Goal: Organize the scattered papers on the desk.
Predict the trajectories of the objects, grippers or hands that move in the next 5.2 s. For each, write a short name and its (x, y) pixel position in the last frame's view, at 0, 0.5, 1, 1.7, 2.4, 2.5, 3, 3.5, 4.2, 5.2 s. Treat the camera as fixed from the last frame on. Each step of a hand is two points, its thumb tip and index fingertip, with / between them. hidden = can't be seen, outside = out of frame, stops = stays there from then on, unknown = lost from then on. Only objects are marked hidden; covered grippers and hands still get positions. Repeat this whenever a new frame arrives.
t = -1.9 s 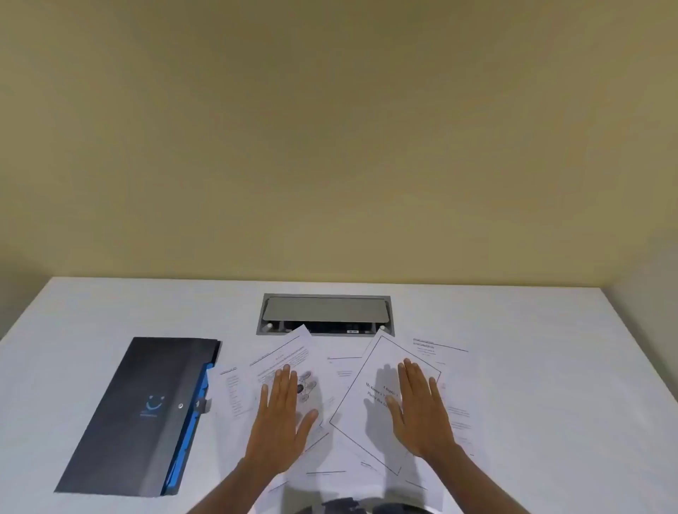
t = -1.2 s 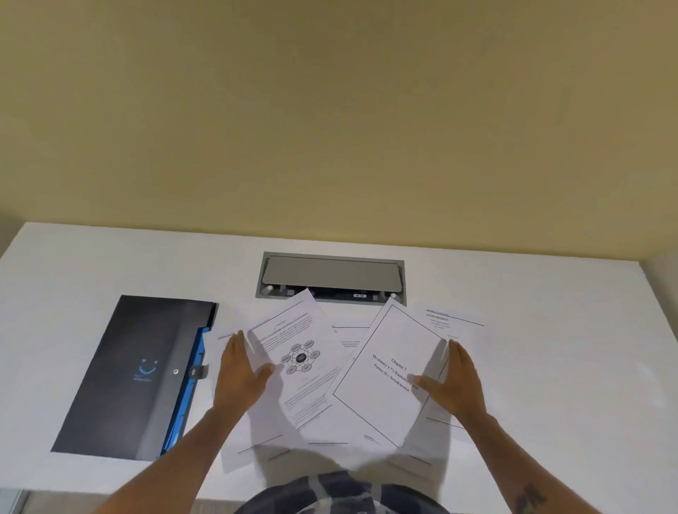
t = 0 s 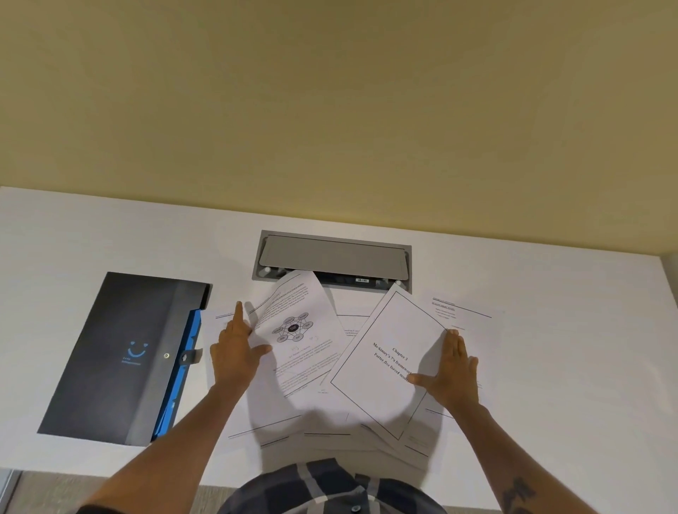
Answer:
chapter title sheet with border: (390, 361) (392, 360) (388, 366) (389, 370) (387, 368) (388, 368) (385, 366) (379, 371) (302, 386) (293, 407)
sheet with circular diagram: (299, 339) (304, 333) (304, 333) (304, 331) (302, 331) (303, 334) (287, 368) (290, 382) (285, 312) hidden
text sheet with list and paragraphs: (461, 366) (461, 366) (461, 366) (461, 366) (461, 366) (461, 366) (461, 366) (461, 366) (461, 366) (443, 365)
left hand: (276, 344)/(243, 306) (269, 345)/(235, 320) (282, 335)/(244, 288) (271, 323)/(245, 268) (264, 308)/(234, 279) (259, 316)/(234, 289) (241, 361)/(222, 341) (243, 369)/(235, 360) (249, 357)/(249, 359) (251, 396)/(236, 379)
right hand: (406, 375)/(452, 332) (407, 378)/(440, 338) (417, 375)/(462, 327) (421, 383)/(464, 330) (415, 377)/(455, 320) (413, 375)/(452, 319) (414, 378)/(443, 329) (409, 366)/(439, 320) (319, 350)/(327, 316) (464, 377)/(499, 320)

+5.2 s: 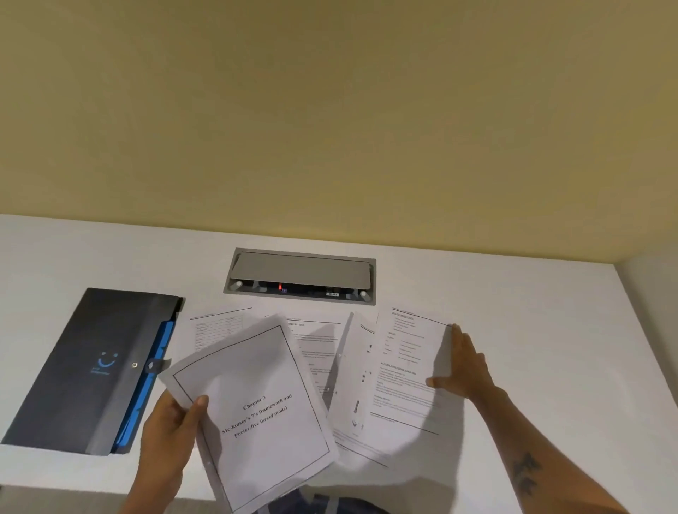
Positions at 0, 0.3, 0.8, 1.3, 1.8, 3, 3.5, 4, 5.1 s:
chapter title sheet with border: (254, 413) (245, 407) (212, 402) (265, 411) (268, 429) (240, 418) (254, 408) (247, 419) (183, 452)
text sheet with list and paragraphs: (409, 373) (406, 372) (413, 373) (348, 383) (340, 415) hidden hidden hidden hidden
sheet with three illustrations: (355, 390) (355, 390) (355, 390) (355, 390) (355, 390) (379, 408) (346, 395) hidden hidden
sheet with text paragraphs: (316, 360) (316, 360) (316, 360) (316, 360) (316, 360) (316, 360) (316, 360) (316, 360) (296, 390)
left hand: (204, 394)/(193, 379) (189, 397)/(178, 385) (151, 388)/(147, 382) (210, 382)/(210, 368) (219, 403)/(220, 391) (184, 403)/(183, 392) (203, 382)/(206, 370) (198, 404)/(196, 389) (120, 464)/(123, 454)
right hand: (425, 382)/(457, 325) (426, 387)/(448, 335) (438, 368)/(444, 375) (366, 373)/(351, 363) (344, 369)/(320, 389) (401, 402)/(429, 373) (372, 362)/(365, 361) (299, 362)/(282, 372) (319, 400)/(329, 353)

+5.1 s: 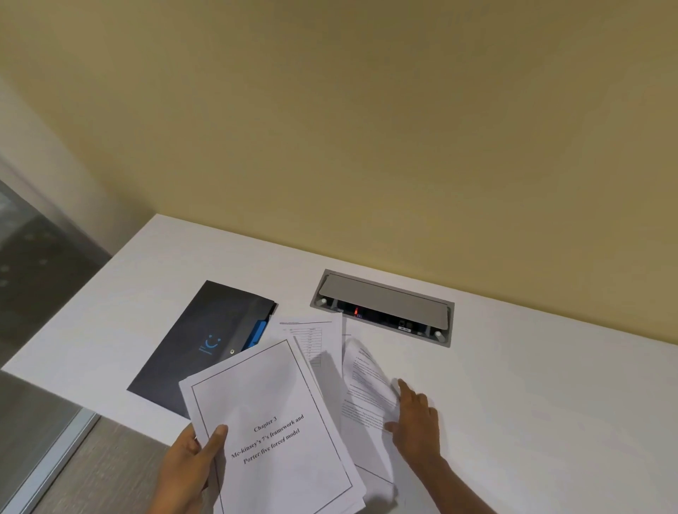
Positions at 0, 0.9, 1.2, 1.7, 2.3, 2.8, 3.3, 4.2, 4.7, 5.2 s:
chapter title sheet with border: (269, 435) (285, 420) (285, 432) (238, 448) (190, 453) (201, 437) (224, 424) (245, 414) (267, 375) (322, 391)
sheet with text paragraphs: (369, 408) (376, 416) (340, 417) hidden hidden hidden hidden hidden hidden hidden
pair of sheets with printed table: (318, 350) (318, 350) (318, 350) (318, 350) (288, 378) (281, 372) (316, 375) (341, 385) (357, 373) (397, 412)
left hand: (223, 428)/(224, 420) (243, 402)/(251, 391) (240, 416)/(254, 407) (194, 439)/(193, 424) (152, 461)/(151, 441) (159, 425)/(159, 419) (182, 417)/(182, 406) (203, 406)/(199, 395) (232, 355)/(240, 344) (283, 357)/(279, 349)
right hand: (385, 426)/(400, 383) (395, 398)/(386, 386) (335, 413)/(324, 403) (315, 409)/(318, 411) (307, 372)/(331, 317) (312, 376)/(327, 330) (331, 385)/(355, 373) (363, 401)/(368, 388) (390, 355)/(392, 341) (371, 371)/(371, 360)

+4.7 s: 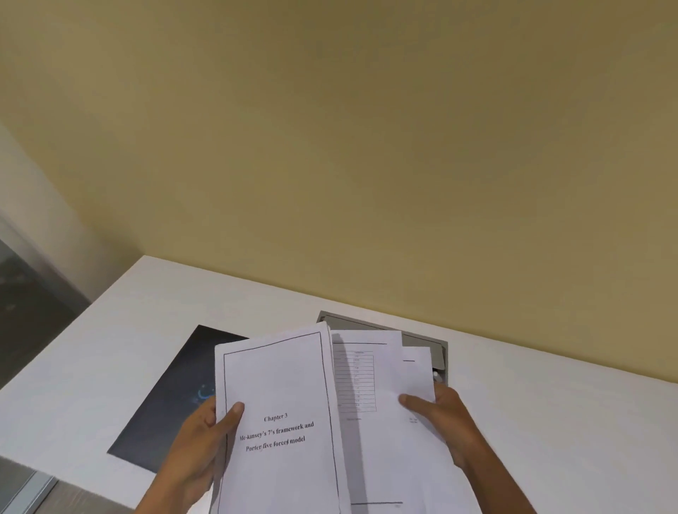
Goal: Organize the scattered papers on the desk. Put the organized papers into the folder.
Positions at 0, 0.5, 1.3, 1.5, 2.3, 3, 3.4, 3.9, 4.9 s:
black folder with blue dividers: (186, 394) (186, 394) (186, 394) (186, 394) (186, 394) (186, 394) (186, 394) (188, 395) (291, 433)
chapter title sheet with border: (278, 428) (337, 442) (354, 466) (357, 457) (374, 457) (364, 435) (369, 478) (378, 488) (420, 424)
pair of sheets with printed table: (381, 422) (467, 491) hidden hidden hidden hidden hidden hidden hidden
left hand: (242, 408)/(249, 395) (298, 407)/(287, 398) (321, 436)/(319, 426) (326, 420)/(321, 409) (347, 424)/(343, 409) (332, 426)/(332, 422) (232, 421)/(237, 421) (205, 446)/(210, 407) (287, 457)/(288, 410)
right hand: (401, 399)/(401, 386) (387, 419)/(384, 406) (394, 407)/(395, 410) (384, 423)/(385, 407) (398, 442)/(406, 429) (390, 443)/(389, 437) (391, 488)/(387, 480) (401, 506)/(396, 505) (452, 436)/(451, 434)

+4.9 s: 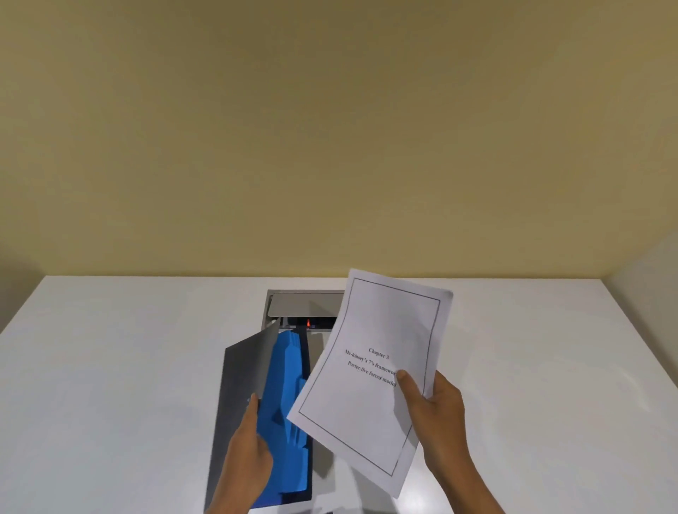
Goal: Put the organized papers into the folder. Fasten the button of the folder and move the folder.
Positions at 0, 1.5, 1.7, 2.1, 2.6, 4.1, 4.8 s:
black folder with blue dividers: (257, 415) (310, 410) (310, 411) stops
chapter title sheet with border: (374, 371) (326, 401) (321, 386) (330, 379) hidden hidden hidden
left hand: (256, 439)/(248, 395) (314, 418)/(298, 393) (308, 417)/(302, 391) (321, 415)/(320, 392) (348, 436)/(328, 398) (329, 456)/(304, 417) (258, 444)/(248, 430)
right hand: (404, 373)/(402, 372) (325, 379)/(329, 367) (312, 392)/(319, 382) (326, 394)/(332, 380) (375, 409)/(369, 411) (347, 407)/(350, 404) (357, 422)/(363, 419)

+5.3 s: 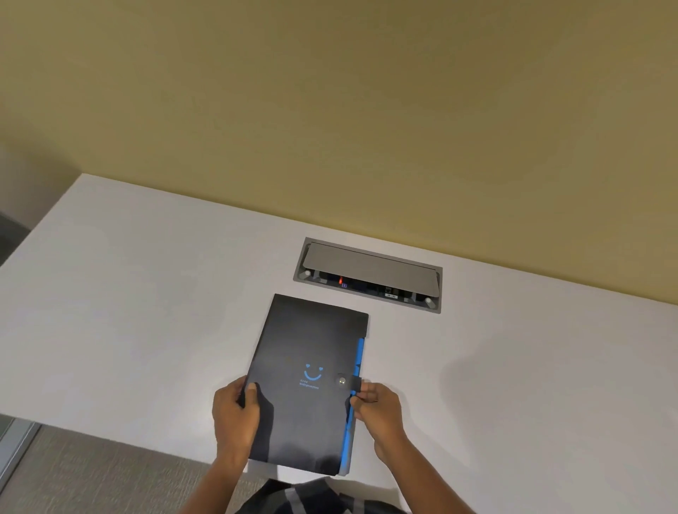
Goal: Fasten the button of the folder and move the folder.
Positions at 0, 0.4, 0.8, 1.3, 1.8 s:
black folder with blue dividers: (306, 382) (233, 359) (224, 298) (238, 272) (243, 264)
left hand: (251, 385)/(259, 391) (173, 366)/(182, 371) (165, 298)/(167, 317) (191, 267)/(197, 273) (196, 259)/(195, 264)
right hand: (356, 403)/(354, 393) (284, 370)/(283, 360) (264, 310)/(268, 303) (274, 282)/(277, 280) (270, 279)/(282, 271)

